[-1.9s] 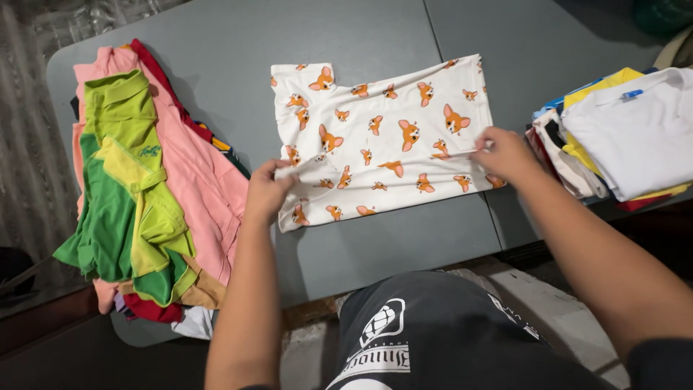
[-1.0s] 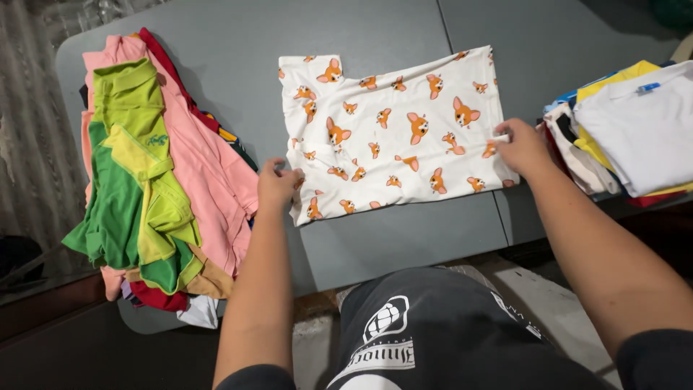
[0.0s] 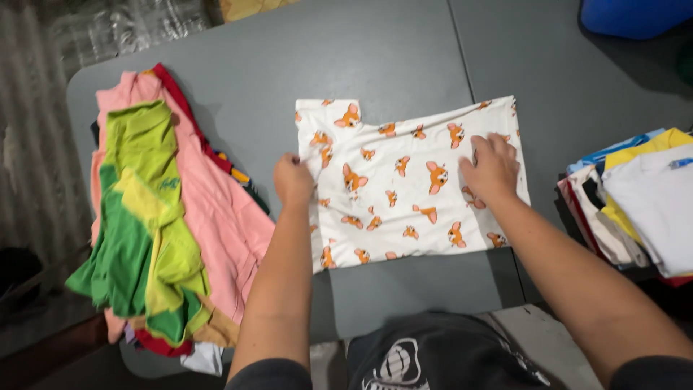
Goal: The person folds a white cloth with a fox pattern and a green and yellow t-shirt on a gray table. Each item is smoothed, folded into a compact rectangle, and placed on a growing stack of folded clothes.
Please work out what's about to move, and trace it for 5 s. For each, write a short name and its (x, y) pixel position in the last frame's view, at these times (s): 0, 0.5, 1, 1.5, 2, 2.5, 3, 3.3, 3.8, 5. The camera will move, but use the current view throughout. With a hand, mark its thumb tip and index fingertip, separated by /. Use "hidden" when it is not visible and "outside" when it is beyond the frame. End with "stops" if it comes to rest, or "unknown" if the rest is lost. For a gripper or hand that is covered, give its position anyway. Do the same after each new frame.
white fox-print shirt: (412, 184) (427, 186) (421, 180) (421, 203) (419, 201) (413, 200) (421, 200) (421, 195) (414, 196) (378, 200)
left hand: (306, 158)/(294, 156) (318, 115)/(292, 105) (304, 153)/(298, 141) (353, 236)/(345, 211) (340, 194)/(331, 194) (294, 171)/(298, 180) (303, 177)/(300, 185) (304, 197)/(297, 206) (379, 198)/(380, 194) (403, 173)/(396, 182)
right hand: (463, 157)/(473, 138) (504, 111)/(523, 90) (528, 127)/(534, 124) (511, 180)/(523, 171) (496, 181)/(501, 171) (459, 203)/(473, 178) (453, 202)/(469, 175) (455, 204)/(470, 176) (509, 189)/(548, 178) (420, 210)/(418, 179)

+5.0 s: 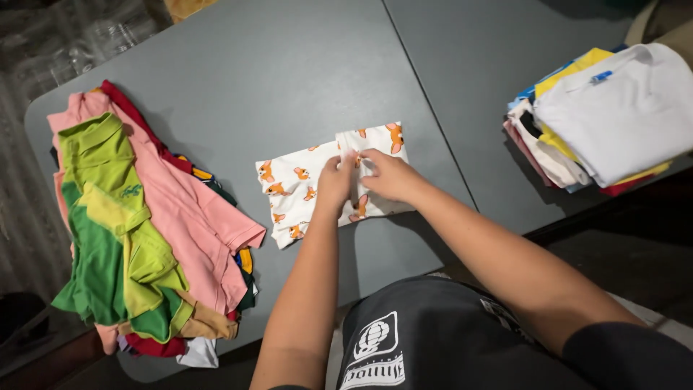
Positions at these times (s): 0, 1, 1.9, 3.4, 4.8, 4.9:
white fox-print shirt: (331, 182) (335, 179) (321, 194) (309, 195) (406, 164) (409, 164)
left hand: (349, 152)/(348, 163) (361, 178)/(350, 159) (334, 157)/(345, 161) (362, 193)/(327, 169) (387, 186)/(384, 171) (400, 198)/(395, 187)
right hand: (369, 182)/(364, 155) (399, 168)/(413, 160) (348, 176)/(362, 171) (384, 199)/(387, 193) (416, 183)/(417, 171) (427, 170)/(428, 161)

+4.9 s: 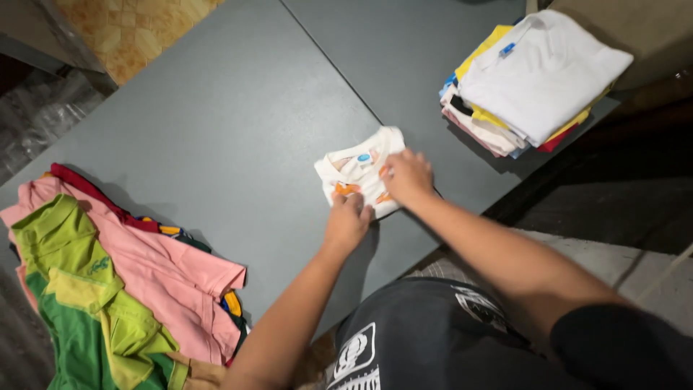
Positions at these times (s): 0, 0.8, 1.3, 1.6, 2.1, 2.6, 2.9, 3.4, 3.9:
white fox-print shirt: (364, 175) (382, 179) (421, 144) (560, 73) (565, 83) (569, 86) (574, 82) (549, 81) (550, 108)
left hand: (368, 208)/(361, 198) (360, 179)/(336, 150) (386, 148)/(381, 138) (509, 66)/(497, 53) (530, 51)/(519, 30) (556, 94)/(560, 58) (560, 86)/(558, 52) (479, 81)/(465, 47) (222, 217)/(198, 204)
right hand: (386, 174)/(385, 166) (409, 178)/(433, 156) (455, 152)/(477, 133) (615, 55)/(669, 18) (577, 61)/(613, 27) (548, 95)/(571, 69) (548, 89)/(571, 64) (513, 75)/(536, 46) (264, 194)/(267, 155)

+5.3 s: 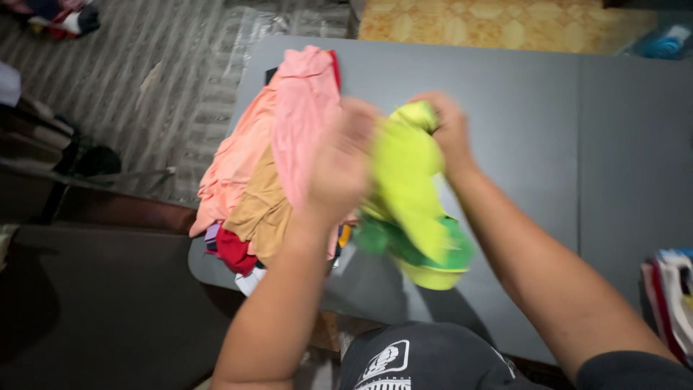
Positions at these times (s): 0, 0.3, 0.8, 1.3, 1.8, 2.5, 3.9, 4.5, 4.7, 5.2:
green and yellow t-shirt: (415, 197) (482, 185) (566, 208) (592, 210) (604, 226) (531, 201) (591, 194) (579, 206) (578, 215) (579, 215)
left hand: (374, 131)/(379, 131) (413, 130)/(405, 134) (528, 154)/(534, 147) (607, 270)/(618, 259) (559, 291)/(575, 288) (421, 158)/(408, 170) (534, 238)/(555, 227) (531, 261)/(539, 264) (538, 259)/(527, 263) (488, 177)/(472, 176)
right hand: (410, 125)/(414, 100) (513, 143)/(521, 147) (638, 167)/(648, 169) (574, 187)/(547, 171) (532, 194)/(513, 182) (661, 171)/(654, 155) (561, 172)/(541, 155) (560, 148)/(561, 121) (546, 169)/(556, 137) outside

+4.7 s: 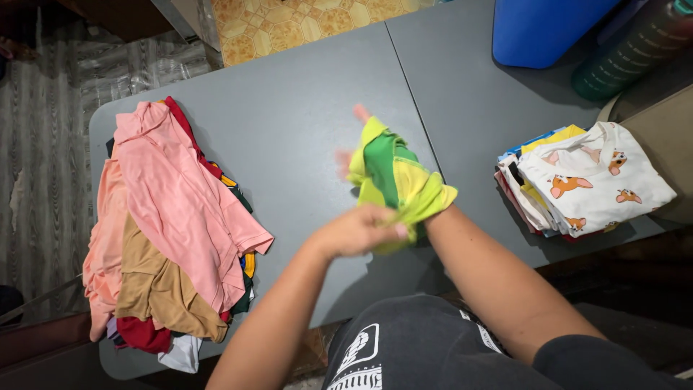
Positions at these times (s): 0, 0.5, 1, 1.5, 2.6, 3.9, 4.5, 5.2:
green and yellow t-shirt: (398, 182) (393, 184) (392, 154) (399, 125) (418, 169) (377, 195) (414, 168) (326, 187)
left hand: (400, 229)/(399, 233) (330, 174)/(324, 176) (434, 218)/(423, 177) (330, 128)/(341, 115) (362, 149)/(366, 141) (294, 138)/(303, 150) (356, 136)/(390, 146) (255, 140)/(277, 124)
right hand: (364, 149)/(367, 114) (467, 133)/(465, 128) (424, 138)/(455, 142) (500, 66)/(517, 51) (487, 87)/(481, 102) (441, 164)/(425, 174) (453, 160)/(482, 121) (394, 220)/(402, 215)

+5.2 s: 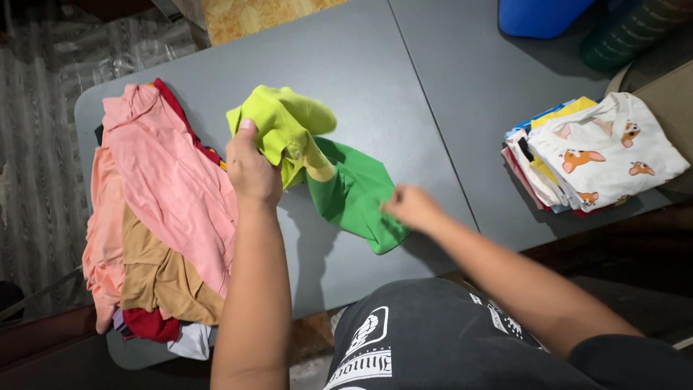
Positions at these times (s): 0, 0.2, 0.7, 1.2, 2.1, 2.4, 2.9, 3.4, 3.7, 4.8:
green and yellow t-shirt: (319, 168) (319, 171) (310, 181) (308, 167) (275, 78) (299, 78) (371, 155) (429, 98) (354, 87) (291, 26)
left hand: (242, 120)/(265, 102) (239, 130)/(260, 120) (401, 223)/(394, 206) (364, 137)/(378, 115) outside (31, 54)/(62, 47) (374, 105)/(374, 95) (305, 169)/(313, 155) (161, 114)/(171, 94) (132, 46)/(142, 17)
right hand: (388, 202)/(397, 197) (395, 230)/(399, 219) (424, 215)/(416, 208) (396, 147)/(405, 129) outside outside (374, 131)/(368, 75) outside outside outside

